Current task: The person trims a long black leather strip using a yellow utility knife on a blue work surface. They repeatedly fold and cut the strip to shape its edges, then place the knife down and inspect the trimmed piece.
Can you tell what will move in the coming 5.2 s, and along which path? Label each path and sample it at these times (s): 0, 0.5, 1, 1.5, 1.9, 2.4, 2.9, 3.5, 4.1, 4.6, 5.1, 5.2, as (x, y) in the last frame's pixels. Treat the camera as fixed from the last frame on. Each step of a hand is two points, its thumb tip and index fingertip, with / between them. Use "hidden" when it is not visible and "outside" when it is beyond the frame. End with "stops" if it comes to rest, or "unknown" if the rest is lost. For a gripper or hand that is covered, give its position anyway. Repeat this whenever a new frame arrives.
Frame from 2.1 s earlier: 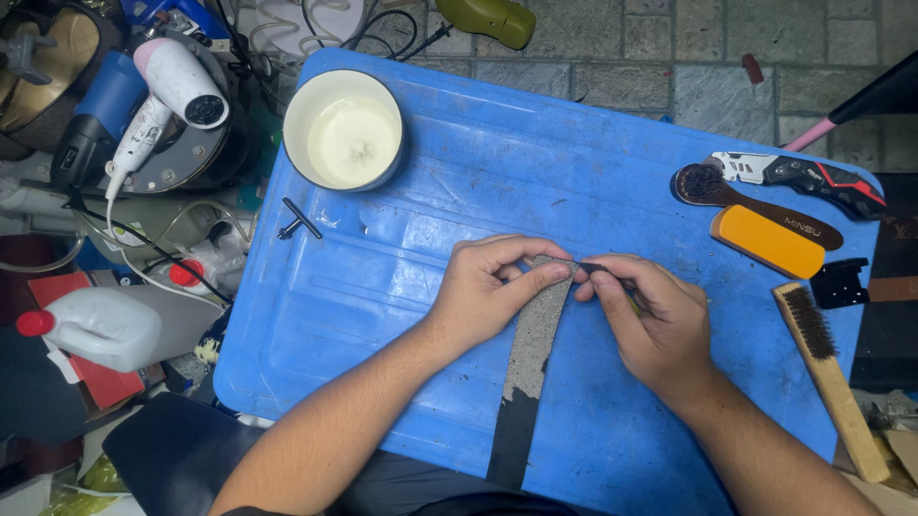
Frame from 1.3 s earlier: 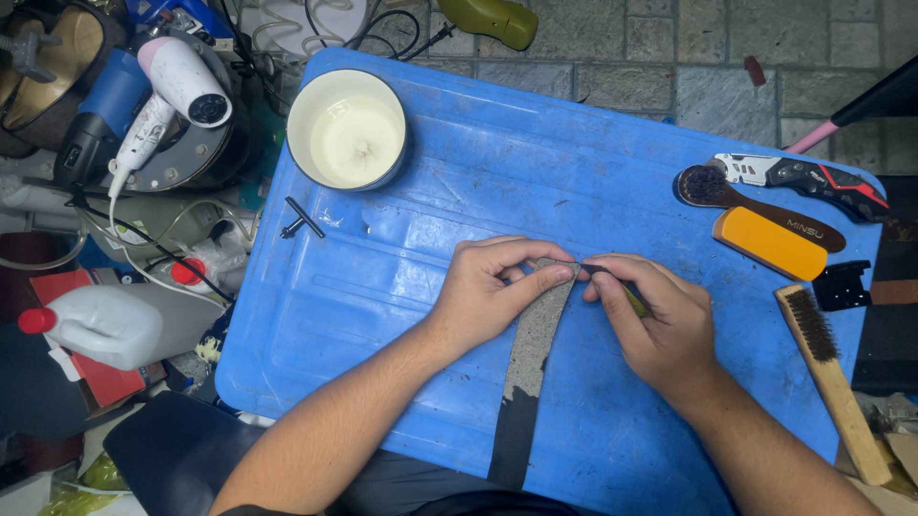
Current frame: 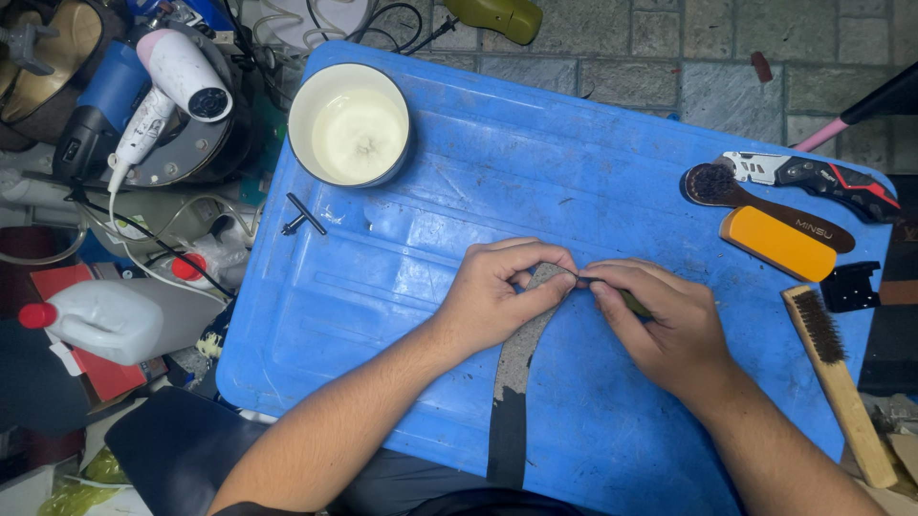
black leather strip with worn grey end: (512, 370) (528, 369) (535, 370) (537, 370) (543, 367) (545, 368) (540, 366) (531, 366) (536, 364) (512, 372) stops
yellow utility knife: (628, 300) (634, 294) (641, 288) (663, 266) (663, 266) (663, 266) (663, 266) (663, 266) (629, 263) (600, 295) (594, 300) (595, 307)
left hand: (570, 283)/(574, 268) (569, 281)/(581, 271) (570, 282)/(579, 272) (573, 277)/(561, 259) (576, 281)/(575, 269) (565, 280)/(567, 278) (562, 283)/(563, 281) (564, 290)/(564, 281) (552, 264)/(551, 257) (564, 275)/(558, 271) stops
right hand: (596, 290)/(590, 271) (601, 292)/(590, 265) (609, 283)/(598, 267) (585, 294)/(592, 273) (587, 279)/(595, 267) (581, 286)/(586, 273) (574, 293)/(577, 277) (580, 294)/(579, 275) (606, 275)/(610, 247) (602, 290)/(583, 284) (596, 290)/(571, 275) (595, 291)/(569, 275)

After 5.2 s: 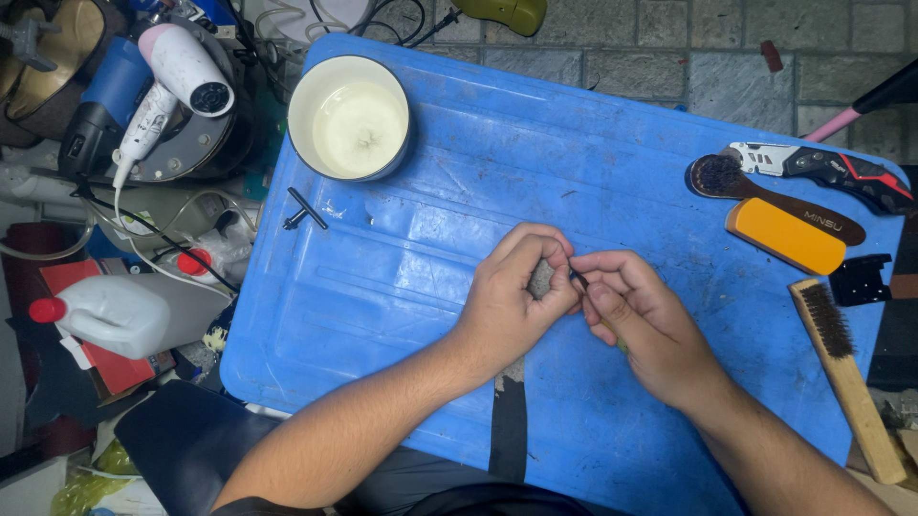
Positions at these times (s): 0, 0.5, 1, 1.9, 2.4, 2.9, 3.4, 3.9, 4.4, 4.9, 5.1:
black leather strip with worn grey end: (514, 371) (512, 371) (513, 371) (512, 372) (523, 364) (512, 360) (516, 364) (526, 377) (529, 397) (512, 452) (506, 479)
yellow utility knife: (597, 307) (594, 302) (599, 315) (595, 323) (606, 311) (614, 268) (632, 281) (627, 299) (639, 320) (643, 350) (643, 353)
left hand: (567, 269)/(560, 266) (567, 268)/(558, 260) (567, 267)/(559, 259) (566, 267)/(554, 262) (558, 268)/(551, 251) (563, 268)/(558, 236) (574, 279)/(574, 244) (581, 286)/(566, 267) (582, 299)/(583, 287) (578, 313)/(576, 307) (577, 321)/(571, 310)
right hand: (598, 288)/(572, 271) (590, 290)/(569, 269) (591, 287)/(567, 267) (599, 281)/(570, 269) (616, 272)/(582, 260) (616, 266)/(593, 254) (600, 277)/(591, 269) (601, 284)/(595, 279) (600, 291)/(590, 287) (591, 309)/(584, 305) (591, 312)/(584, 305)

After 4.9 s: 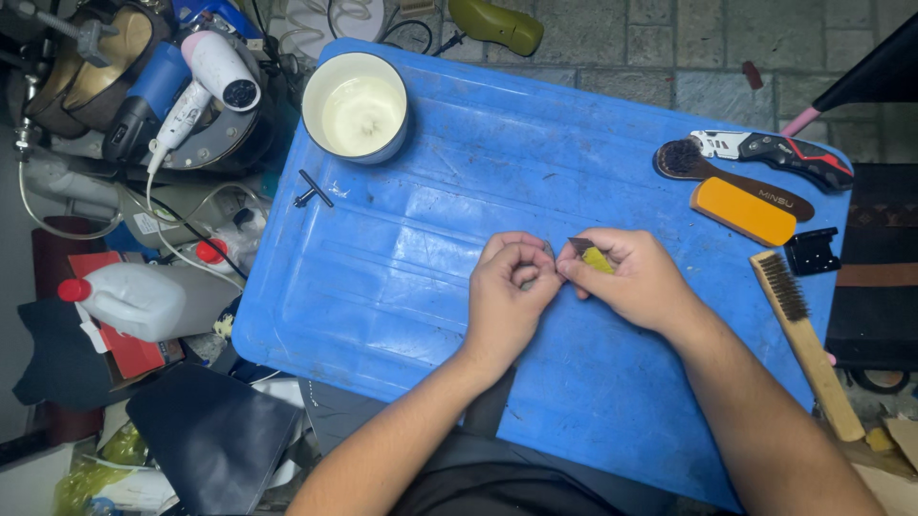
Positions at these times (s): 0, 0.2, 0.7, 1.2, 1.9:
black leather strip with worn grey end: (493, 397) (486, 412) (489, 413) (487, 397) (484, 413)
yellow utility knife: (595, 258) (596, 262) (597, 279) stops

